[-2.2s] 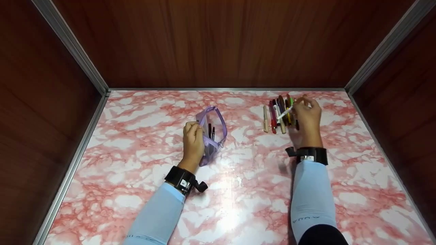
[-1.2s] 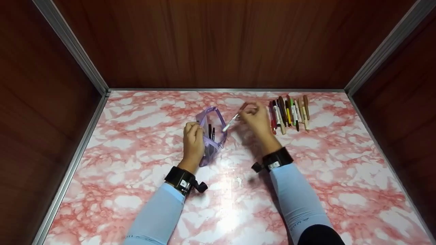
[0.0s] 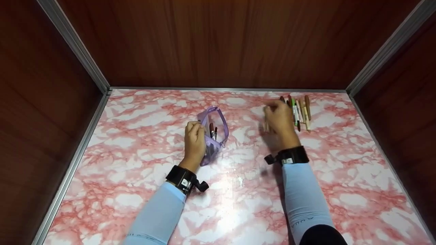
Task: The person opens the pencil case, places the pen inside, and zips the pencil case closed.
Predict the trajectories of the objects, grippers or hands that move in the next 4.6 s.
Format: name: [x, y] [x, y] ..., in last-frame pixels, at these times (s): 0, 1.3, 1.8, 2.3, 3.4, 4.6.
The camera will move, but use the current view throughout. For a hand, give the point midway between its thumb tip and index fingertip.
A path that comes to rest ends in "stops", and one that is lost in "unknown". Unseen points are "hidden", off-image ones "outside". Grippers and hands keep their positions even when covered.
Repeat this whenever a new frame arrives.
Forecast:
tan-brown pen: [308, 108] [310, 110] [310, 113] [309, 116] [279, 110] [218, 125]
right hand: [269, 104] [309, 115] [312, 121] [312, 123] [290, 96] [222, 119]

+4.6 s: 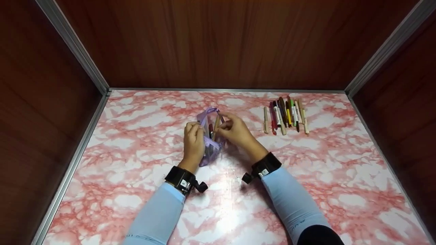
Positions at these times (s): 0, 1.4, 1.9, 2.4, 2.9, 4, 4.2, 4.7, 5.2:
pale yellow pen: [305, 121] hidden hidden [305, 116] [307, 118] [268, 111] [254, 116] [226, 126] [214, 133]
right hand: [221, 120] [293, 102] [305, 111] [307, 116] [310, 117] [280, 99] [266, 102] [236, 113] [217, 126]

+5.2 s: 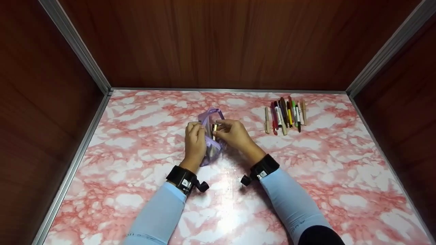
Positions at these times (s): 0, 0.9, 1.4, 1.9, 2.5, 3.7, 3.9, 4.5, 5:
peach pen: [304, 112] [304, 112] [304, 112] [304, 112] [304, 113] [309, 105] [303, 105] [276, 104] [232, 121]
right hand: [218, 126] [266, 106] [296, 109] [307, 112] [303, 120] [308, 104] [307, 101] [278, 99] [238, 112]

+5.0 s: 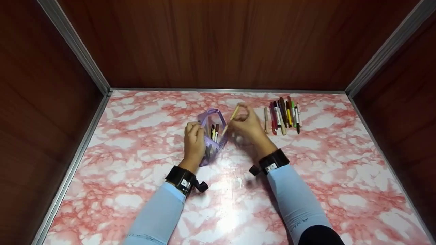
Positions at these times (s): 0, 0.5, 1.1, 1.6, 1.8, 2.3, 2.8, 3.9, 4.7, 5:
peach pen: [230, 120] [213, 130] hidden hidden hidden hidden hidden hidden hidden hidden
light pink pen: [298, 113] [298, 113] [298, 113] [298, 113] [298, 113] [300, 115] [301, 115] [286, 108] [227, 123] [214, 129]
right hand: [238, 112] [219, 127] [260, 110] [299, 112] [301, 113] [304, 114] [304, 115] [295, 97] [235, 112] [221, 121]

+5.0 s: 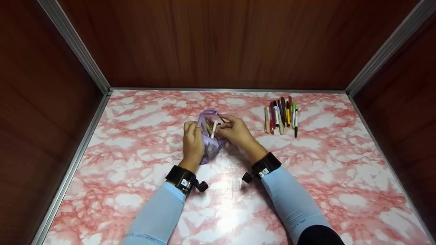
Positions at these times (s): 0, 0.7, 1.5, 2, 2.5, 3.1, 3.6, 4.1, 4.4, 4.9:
white pen with black cap: [296, 123] [296, 123] [296, 123] [298, 115] [297, 115] [295, 105] [268, 112] [240, 117] [227, 123] [212, 130]
right hand: [221, 121] [257, 108] [299, 112] [296, 119] [298, 120] [298, 100] [277, 97] [250, 104] [238, 111] [221, 122]

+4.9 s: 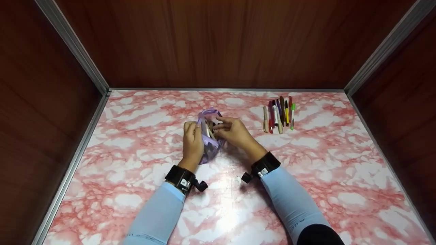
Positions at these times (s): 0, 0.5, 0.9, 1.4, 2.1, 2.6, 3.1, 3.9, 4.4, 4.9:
white pen with lime green cap: [293, 117] [293, 117] [293, 117] [293, 117] [293, 113] [292, 115] [292, 117] [257, 111] [229, 122] [214, 131]
right hand: [220, 122] [248, 111] [274, 106] [292, 107] [293, 115] [296, 114] [299, 106] [267, 99] [240, 109] [224, 119]

